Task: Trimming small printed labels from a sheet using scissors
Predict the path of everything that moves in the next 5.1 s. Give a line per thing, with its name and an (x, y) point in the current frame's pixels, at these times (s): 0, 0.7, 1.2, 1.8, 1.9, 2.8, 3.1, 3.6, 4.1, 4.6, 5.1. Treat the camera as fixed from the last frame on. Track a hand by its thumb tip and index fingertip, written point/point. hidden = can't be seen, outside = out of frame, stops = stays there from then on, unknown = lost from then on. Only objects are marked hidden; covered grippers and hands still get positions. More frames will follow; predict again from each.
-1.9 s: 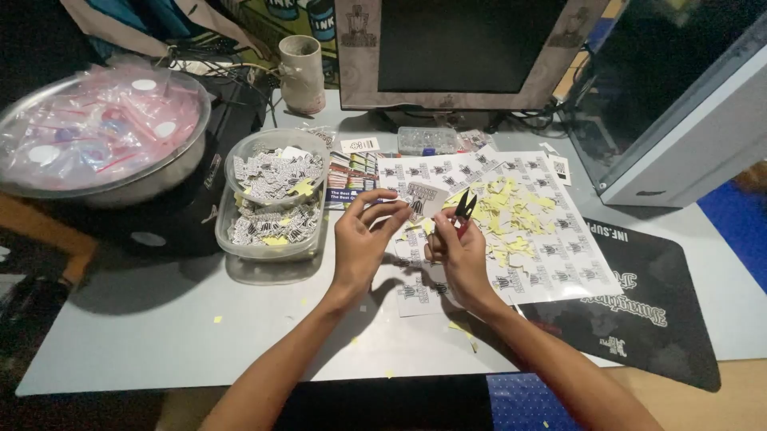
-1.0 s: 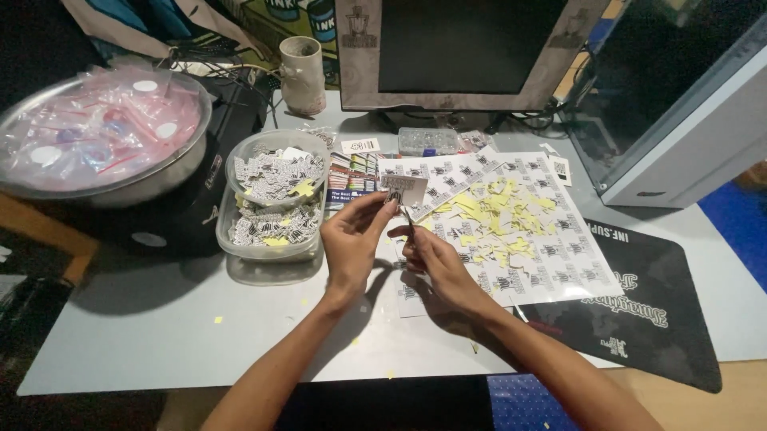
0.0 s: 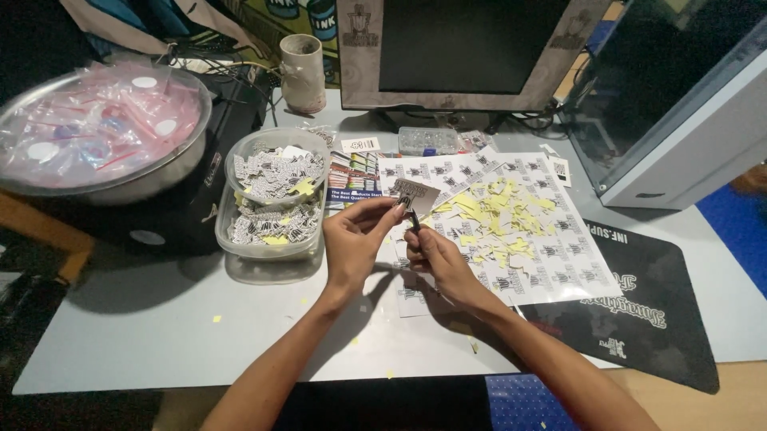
small black and red thread snips: (415, 221) (414, 222) (414, 221) (414, 221) (415, 220) (459, 220) (452, 215) (416, 225) stops
left hand: (403, 210)/(395, 199) (403, 210)/(395, 198) (403, 209)/(395, 199) (403, 210)/(395, 199) (403, 209)/(395, 199) (419, 218)/(412, 212) (415, 215)/(407, 207) (404, 210)/(395, 203) (412, 216)/(402, 209) (411, 211)/(401, 207) (407, 210)/(398, 205)
right hand: (423, 230)/(409, 249) (422, 228)/(409, 248) (421, 228)/(409, 247) (421, 228)/(409, 247) (421, 227)/(409, 247) (434, 224)/(425, 222) (436, 219)/(422, 216) (423, 231)/(397, 246) (424, 234)/(404, 251) stops

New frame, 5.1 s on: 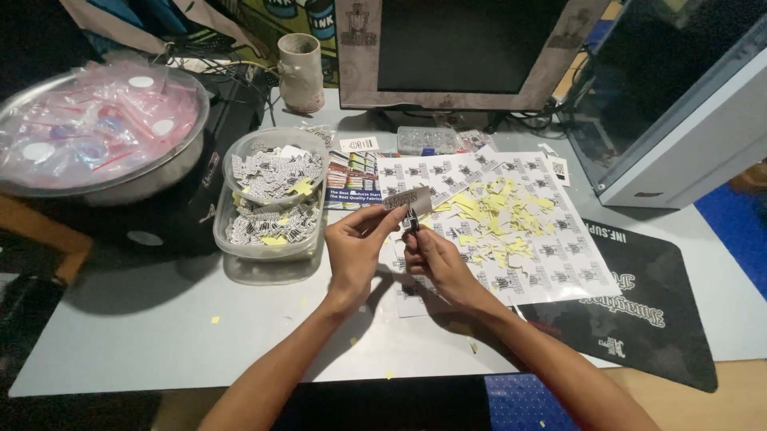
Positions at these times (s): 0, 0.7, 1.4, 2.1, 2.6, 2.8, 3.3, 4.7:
small black and red thread snips: (413, 224) (414, 224) (413, 224) (450, 213) (460, 216) (449, 208) (418, 226) (416, 225)
small printed label piece: (409, 204) (409, 204) (409, 203) (417, 209) (421, 214) (412, 206) stops
left hand: (406, 210)/(397, 205) (404, 210)/(393, 205) (404, 210)/(394, 204) (418, 218)/(411, 212) (418, 219)/(416, 208) (408, 211)/(404, 200) stops
right hand: (420, 233)/(407, 251) (420, 232)/(406, 250) (419, 230)/(406, 249) (433, 223)/(423, 226) (436, 220)/(427, 219) (440, 216)/(421, 214) (425, 229)/(399, 243) (421, 230)/(409, 250)

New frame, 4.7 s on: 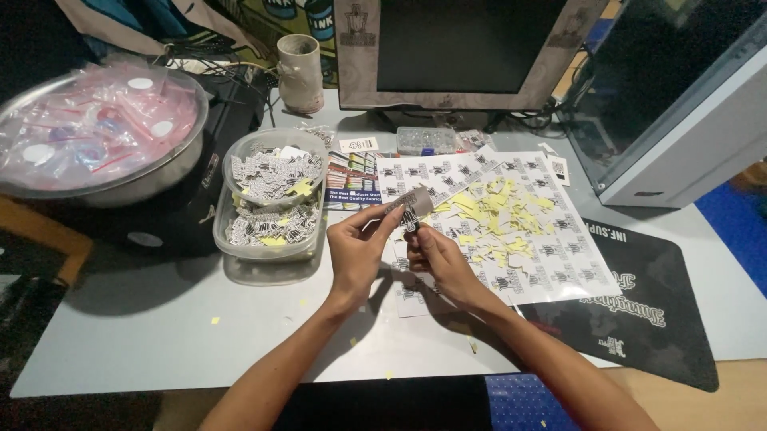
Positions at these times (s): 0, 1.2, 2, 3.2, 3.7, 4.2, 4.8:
small black and red thread snips: (416, 225) (452, 212) (459, 212) (424, 225) stops
small printed label piece: (410, 206) (414, 209) (424, 219) (417, 215) stops
left hand: (403, 211)/(398, 201) (409, 215)/(405, 203) (427, 228)/(421, 212) (416, 219)/(403, 206) (417, 220)/(404, 208) (416, 221)/(402, 208) (412, 215)/(402, 203)
right hand: (421, 230)/(408, 251) (436, 221)/(423, 221) (437, 216)/(427, 210) (425, 233)/(402, 244) (425, 233)/(405, 249) (425, 234)/(408, 252) (425, 232)/(411, 251)

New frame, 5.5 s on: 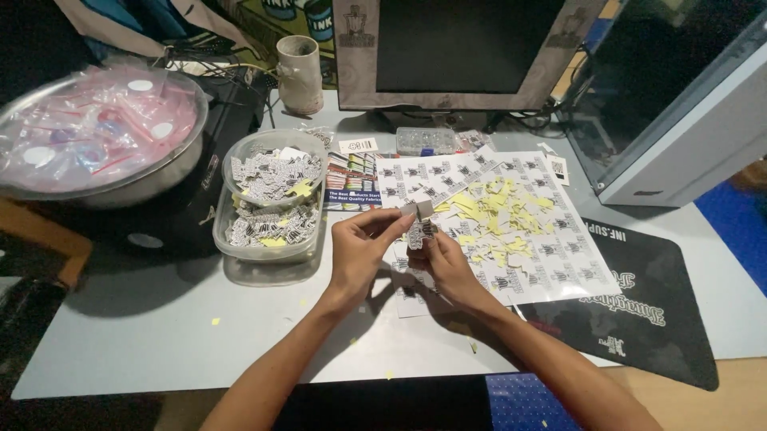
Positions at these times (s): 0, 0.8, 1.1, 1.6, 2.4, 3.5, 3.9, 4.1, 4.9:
small black and red thread snips: (425, 227) (444, 216) (446, 218) (454, 218) (414, 221) stops
small printed label piece: (418, 223) (416, 242) (413, 221) (416, 221) (395, 200) (404, 209) stops
left hand: (417, 220)/(407, 211) (418, 231)/(403, 201) (408, 214)/(396, 194) (423, 233)/(401, 198) (392, 207)/(387, 196) (406, 213)/(399, 205) stops
right hand: (428, 236)/(412, 248) (420, 220)/(415, 222) (422, 226)/(419, 226) (434, 221)/(428, 221) (420, 230)/(393, 226) (416, 237)/(403, 250) stops

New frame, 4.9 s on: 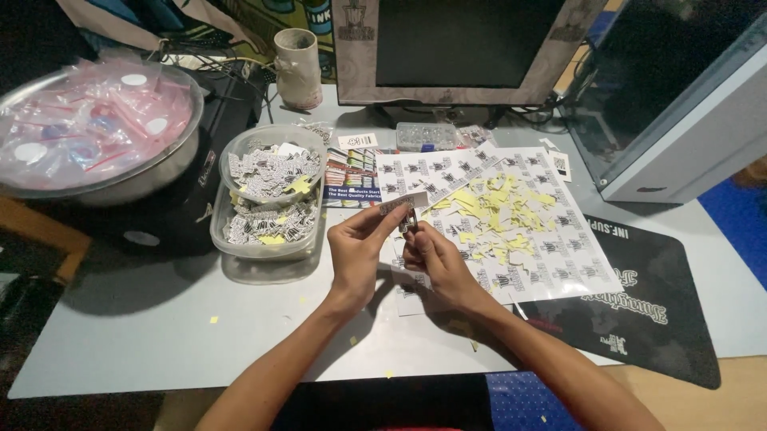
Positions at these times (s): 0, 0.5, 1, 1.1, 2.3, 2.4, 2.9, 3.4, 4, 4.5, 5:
small black and red thread snips: (413, 223) (412, 221) (459, 215) (457, 216) (429, 224) stops
small printed label piece: (405, 206) (402, 205) (417, 221) (419, 224) stops
left hand: (406, 211)/(400, 204) (404, 208)/(397, 200) (421, 222)/(419, 208) (420, 220)/(417, 206) (421, 218)/(416, 201) (421, 219)/(417, 204) (421, 221)/(415, 205) (421, 221)/(415, 207) (422, 219)/(415, 207) (418, 219)/(416, 204) (415, 217)/(416, 204)
right hand: (418, 234)/(404, 250) (416, 235)/(399, 251) (435, 221)/(426, 218) (432, 222)/(424, 216) (432, 230)/(402, 233) (433, 230)/(404, 235) (435, 231)/(411, 242) (434, 229)/(410, 244) (435, 230)/(411, 237) (433, 231)/(407, 238) (429, 234)/(400, 243)

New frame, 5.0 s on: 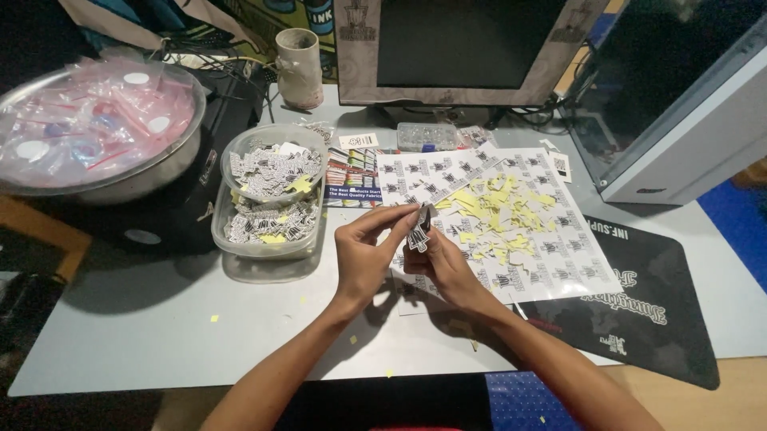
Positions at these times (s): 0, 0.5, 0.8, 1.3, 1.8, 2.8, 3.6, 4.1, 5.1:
small printed label piece: (418, 227) (412, 229) (411, 229) (420, 227) (420, 228) (412, 212) (409, 210) (409, 209) (411, 223)
left hand: (417, 217)/(417, 203) (415, 217)/(409, 201) (414, 219)/(405, 205) (419, 218)/(408, 212) (418, 218)/(409, 211) (417, 220)/(401, 193) (410, 215)/(399, 204) (410, 214)/(400, 205) (418, 219)/(411, 197)

